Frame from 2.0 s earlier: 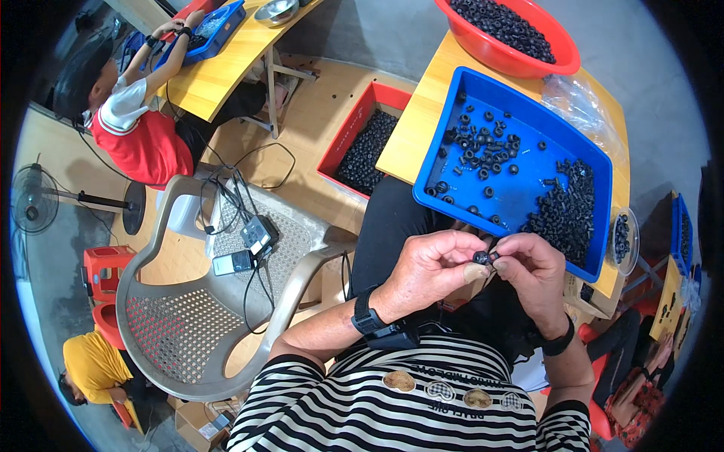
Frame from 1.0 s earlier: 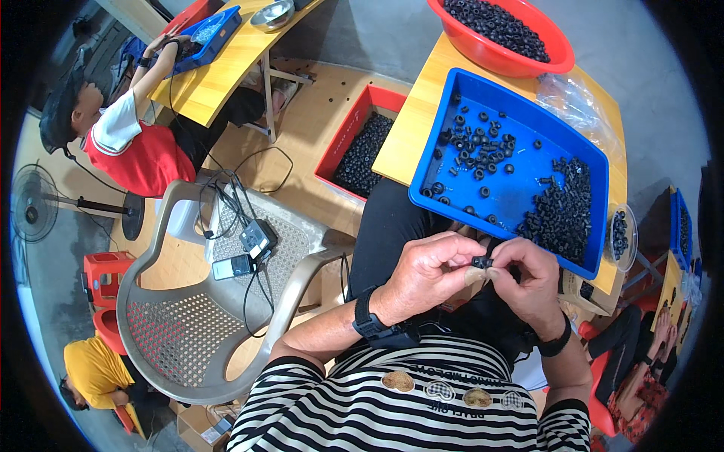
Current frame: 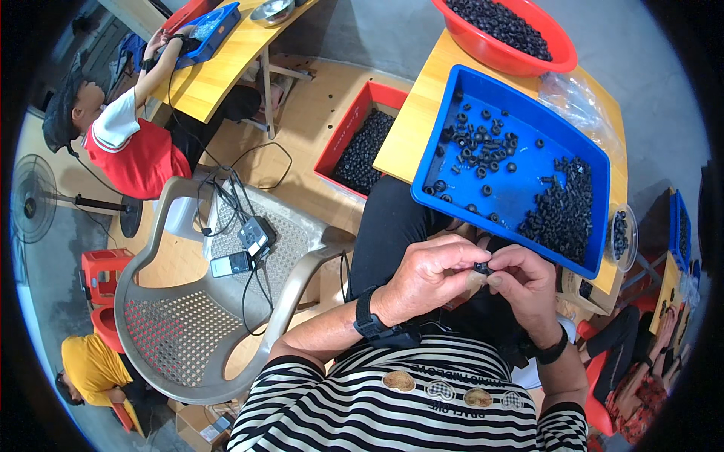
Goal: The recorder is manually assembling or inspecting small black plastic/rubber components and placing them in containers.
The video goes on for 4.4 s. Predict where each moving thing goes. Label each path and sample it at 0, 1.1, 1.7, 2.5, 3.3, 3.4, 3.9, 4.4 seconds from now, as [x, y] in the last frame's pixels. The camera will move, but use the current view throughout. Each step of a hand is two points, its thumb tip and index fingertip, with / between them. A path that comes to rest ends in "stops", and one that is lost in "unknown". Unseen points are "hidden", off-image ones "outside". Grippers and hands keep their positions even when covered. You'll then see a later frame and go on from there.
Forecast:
small black plastic component: [482, 268] [482, 275] [484, 270] [511, 233] [514, 235] [516, 234] [517, 227] [514, 223]
left hand: [479, 276]/[485, 254] [473, 278]/[485, 264] [482, 273]/[498, 253] [504, 240]/[519, 220] [512, 243]/[518, 220] [514, 244]/[521, 221] [514, 235]/[520, 213] [511, 232]/[516, 210]
right hand: [490, 278]/[493, 266] [483, 280]/[474, 263] [489, 267]/[484, 245] [515, 243]/[523, 219] [527, 241]/[528, 230] [525, 244]/[525, 235] [524, 238]/[526, 224] [525, 233]/[529, 221]

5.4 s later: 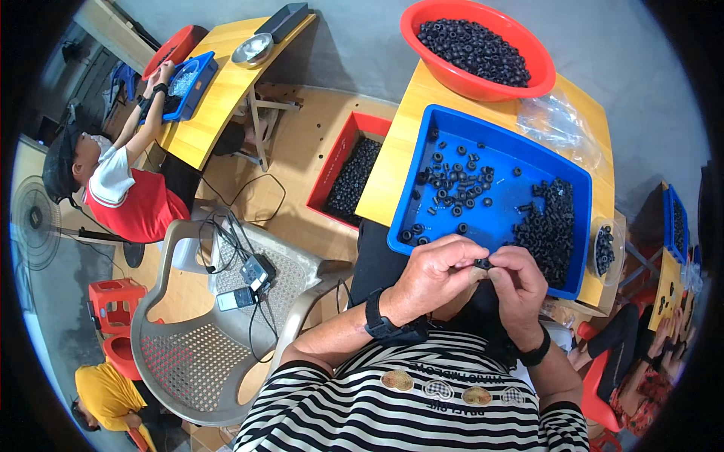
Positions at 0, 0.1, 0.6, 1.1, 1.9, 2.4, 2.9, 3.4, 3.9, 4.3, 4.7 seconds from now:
left hand: [481, 271]/[483, 253] [480, 268]/[482, 250] [474, 265]/[481, 249] [476, 266]/[478, 245] [475, 267]/[479, 249] [473, 264]/[477, 245] [472, 266]/[481, 246] [475, 274]/[481, 254] [482, 264]/[490, 242] [482, 278]/[485, 262] [498, 433]/[526, 417]
right hand: [485, 273]/[494, 262] [487, 270]/[492, 260] [485, 272]/[489, 260] [485, 266]/[491, 258] [486, 263]/[484, 252] [482, 263]/[473, 236] [483, 266]/[480, 237] [485, 270]/[479, 244] [499, 262]/[496, 242] [613, 247]/[612, 237] [571, 241]/[574, 225]

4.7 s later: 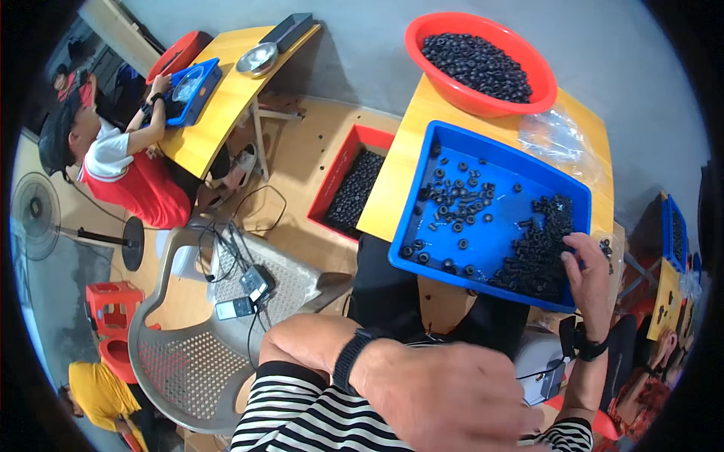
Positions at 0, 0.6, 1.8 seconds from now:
small black plastic ring: [488, 218] [487, 221] [486, 276]
left hand: [494, 446]/[521, 431] [446, 430]/[470, 424] [482, 286]/[487, 262]
right hand: [570, 256]/[573, 240] [493, 231]/[488, 215] [490, 284]/[486, 291]

